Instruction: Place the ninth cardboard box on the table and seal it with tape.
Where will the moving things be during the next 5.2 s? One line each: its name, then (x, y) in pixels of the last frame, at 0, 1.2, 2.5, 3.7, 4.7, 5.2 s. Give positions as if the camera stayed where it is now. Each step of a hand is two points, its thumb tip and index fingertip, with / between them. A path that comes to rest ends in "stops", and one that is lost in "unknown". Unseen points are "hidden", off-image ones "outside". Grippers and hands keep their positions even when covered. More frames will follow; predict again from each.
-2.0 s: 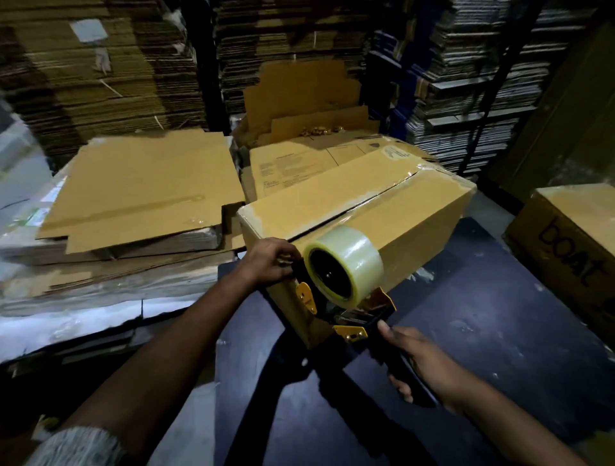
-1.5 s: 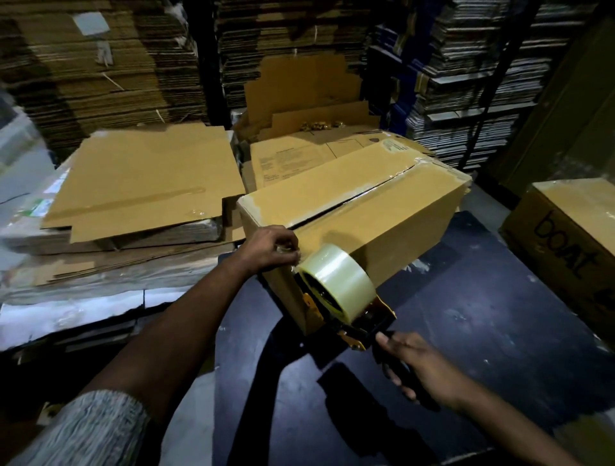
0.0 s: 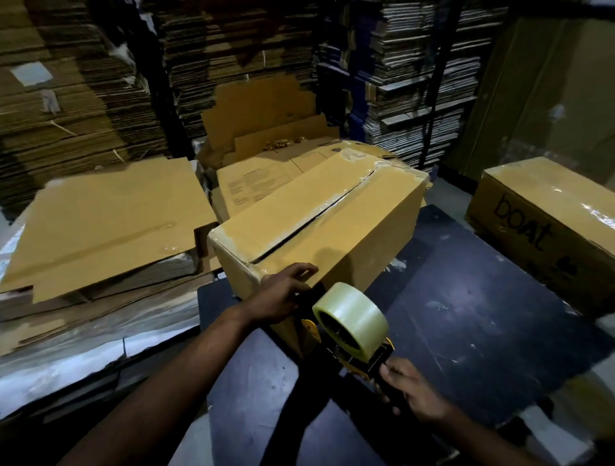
long brown cardboard box: (322, 231) (320, 235) (320, 288) (334, 261) stops
yellow tape dispenser with clear tape roll: (354, 341) (396, 295) (387, 247) (472, 181) (461, 163) (460, 181)
left hand: (303, 305)/(316, 295) (316, 309)/(317, 257) (301, 298)/(311, 285) (411, 214)/(418, 208) (402, 196)/(414, 194) (387, 182)/(386, 187)
right hand: (376, 377)/(375, 387) (412, 326)/(397, 346) (405, 280)/(396, 317) (492, 199)/(484, 228) (479, 178)/(472, 211) (480, 201)/(479, 230)

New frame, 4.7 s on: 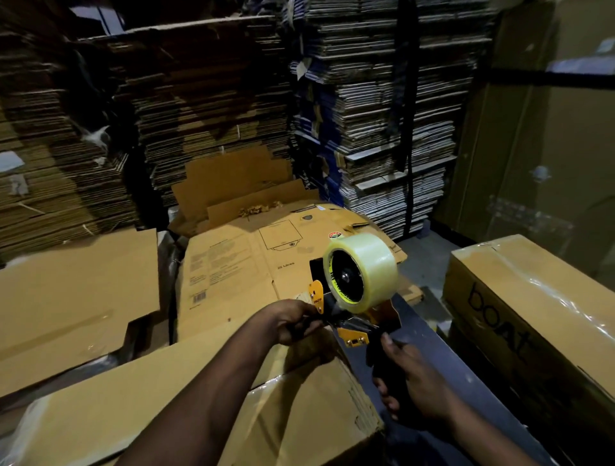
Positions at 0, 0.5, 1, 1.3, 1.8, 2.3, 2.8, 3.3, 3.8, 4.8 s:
long brown cardboard box: (216, 408) (216, 408) (216, 408) (216, 408) (216, 408) (216, 408) (216, 408) (216, 408) (216, 408) (213, 445)
yellow tape dispenser with clear tape roll: (357, 303) (357, 326) (351, 320) (354, 320) (354, 320) (369, 341) (417, 407) (417, 404) (406, 387) (424, 420)
left hand: (314, 319)/(321, 324) (307, 293)/(306, 298) (309, 281)/(298, 287) (310, 285)/(298, 293) (309, 279)/(298, 280) (311, 289)/(300, 307) (310, 289)/(305, 296) (319, 317)/(321, 299) (331, 336)/(338, 334) (345, 360)/(358, 357)
right hand: (374, 330)/(373, 371) (377, 363)/(379, 406) (369, 351)/(363, 392) (370, 350)/(363, 386) (371, 347)/(362, 386) (391, 369)/(388, 419) (450, 454)/outside (453, 458)/outside (439, 435)/outside outside

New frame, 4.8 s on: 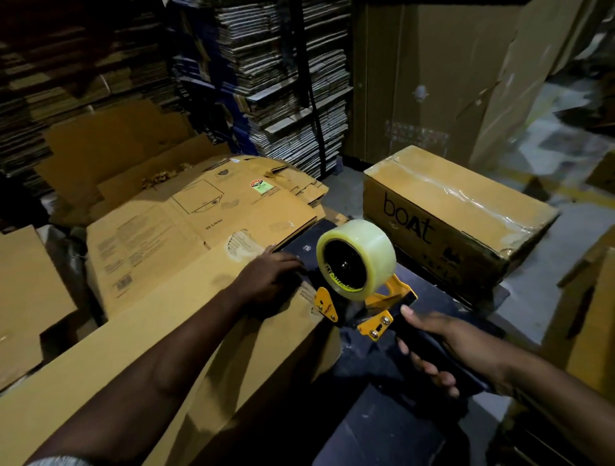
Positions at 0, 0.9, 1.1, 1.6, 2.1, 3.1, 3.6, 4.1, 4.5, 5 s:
long brown cardboard box: (187, 365) (175, 363) (172, 366) (172, 360) (171, 358) (187, 345) (188, 344) (189, 346) (193, 343) (183, 346)
yellow tape dispenser with clear tape roll: (365, 286) (370, 305) (370, 306) (385, 324) (381, 326) (419, 318) (388, 294) (379, 298) (376, 300) (379, 288)
left hand: (294, 276)/(304, 271) (304, 276)/(315, 267) (298, 282)/(317, 276) (327, 286)/(333, 282) (322, 293)/(331, 287) (339, 287)/(337, 294) (336, 293)/(328, 291) (332, 291)/(341, 272) (332, 284)/(341, 271) (300, 261)/(311, 241)
right hand: (398, 310)/(401, 353) (406, 331)/(405, 365) (407, 333)/(405, 365) (421, 355)/(417, 387) (448, 354)/(438, 384) (439, 352)/(440, 377) (407, 321)/(420, 319) (395, 325)/(415, 333) (391, 328)/(415, 304) (322, 266)/(311, 258)

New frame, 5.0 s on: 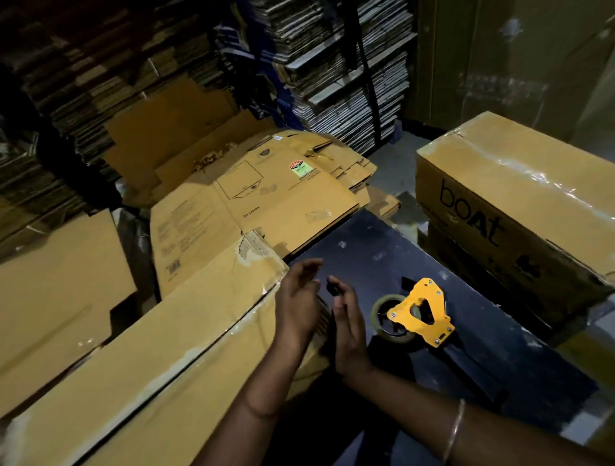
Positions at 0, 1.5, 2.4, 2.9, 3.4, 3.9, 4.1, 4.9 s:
long brown cardboard box: (192, 365) (192, 351) (174, 398) (164, 413) (150, 436) (160, 428) (154, 435) outside
left hand: (313, 286)/(325, 263) (264, 228)/(254, 239) (263, 227)/(258, 229) (187, 358)/(188, 331) outside/(114, 424) outside/(78, 438) outside/(68, 441) outside
right hand: (335, 297)/(327, 281) (293, 283)/(308, 266) (258, 324)/(258, 277) (258, 339)/(261, 281) (232, 365)/(242, 308) (206, 374)/(230, 320) (177, 401)/(198, 348) outside/(110, 435)

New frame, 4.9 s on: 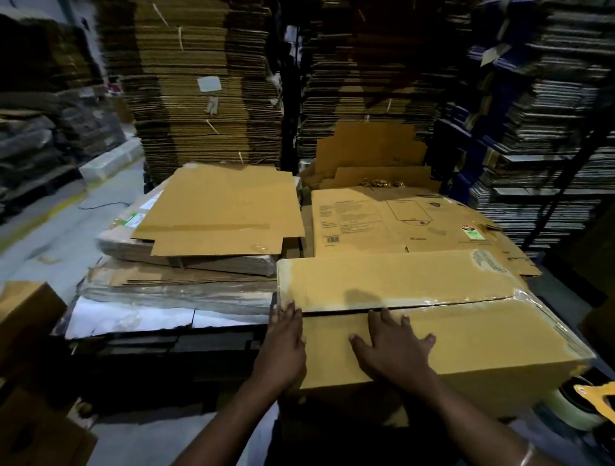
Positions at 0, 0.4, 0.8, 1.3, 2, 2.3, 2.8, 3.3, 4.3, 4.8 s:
long brown cardboard box: (423, 327) (421, 336) (416, 334) (416, 334) (416, 334) (416, 334) (416, 334) (416, 334) (416, 334) (408, 329)
left hand: (303, 333)/(298, 300) (291, 366)/(271, 332) (294, 363)/(283, 338) (295, 370)/(291, 365) (310, 408)/(306, 400) (288, 411)/(274, 383) (297, 422)/(266, 386) (266, 410)/(270, 381) (278, 300)/(288, 298) (283, 269)/(280, 268)
right hand: (352, 334)/(368, 309) (331, 342)/(361, 313) (295, 362)/(310, 329) (291, 351)/(291, 349) (289, 351)/(293, 348) (279, 358)/(295, 354) (286, 418)/(283, 380) (298, 422)/(281, 387) (284, 380)/(284, 352) (288, 368)/(287, 346)

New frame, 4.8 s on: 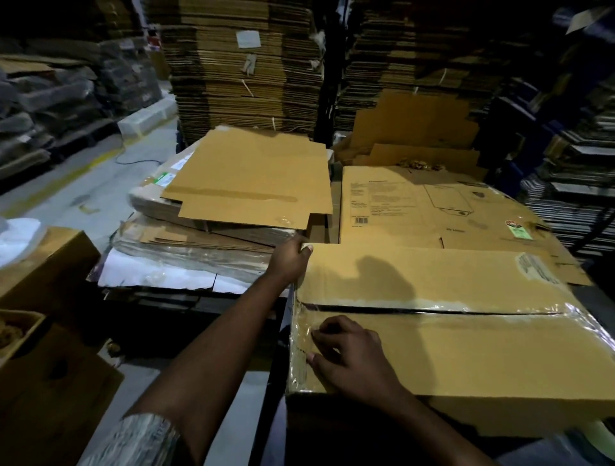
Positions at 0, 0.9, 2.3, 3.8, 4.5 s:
long brown cardboard box: (442, 331) (422, 340) (441, 347) outside outside
left hand: (310, 247)/(306, 246) (309, 319)/(298, 321) (412, 387)/(389, 307) outside outside
right hand: (307, 354)/(308, 330) (411, 366)/(416, 362) (465, 411)/(516, 375) outside outside

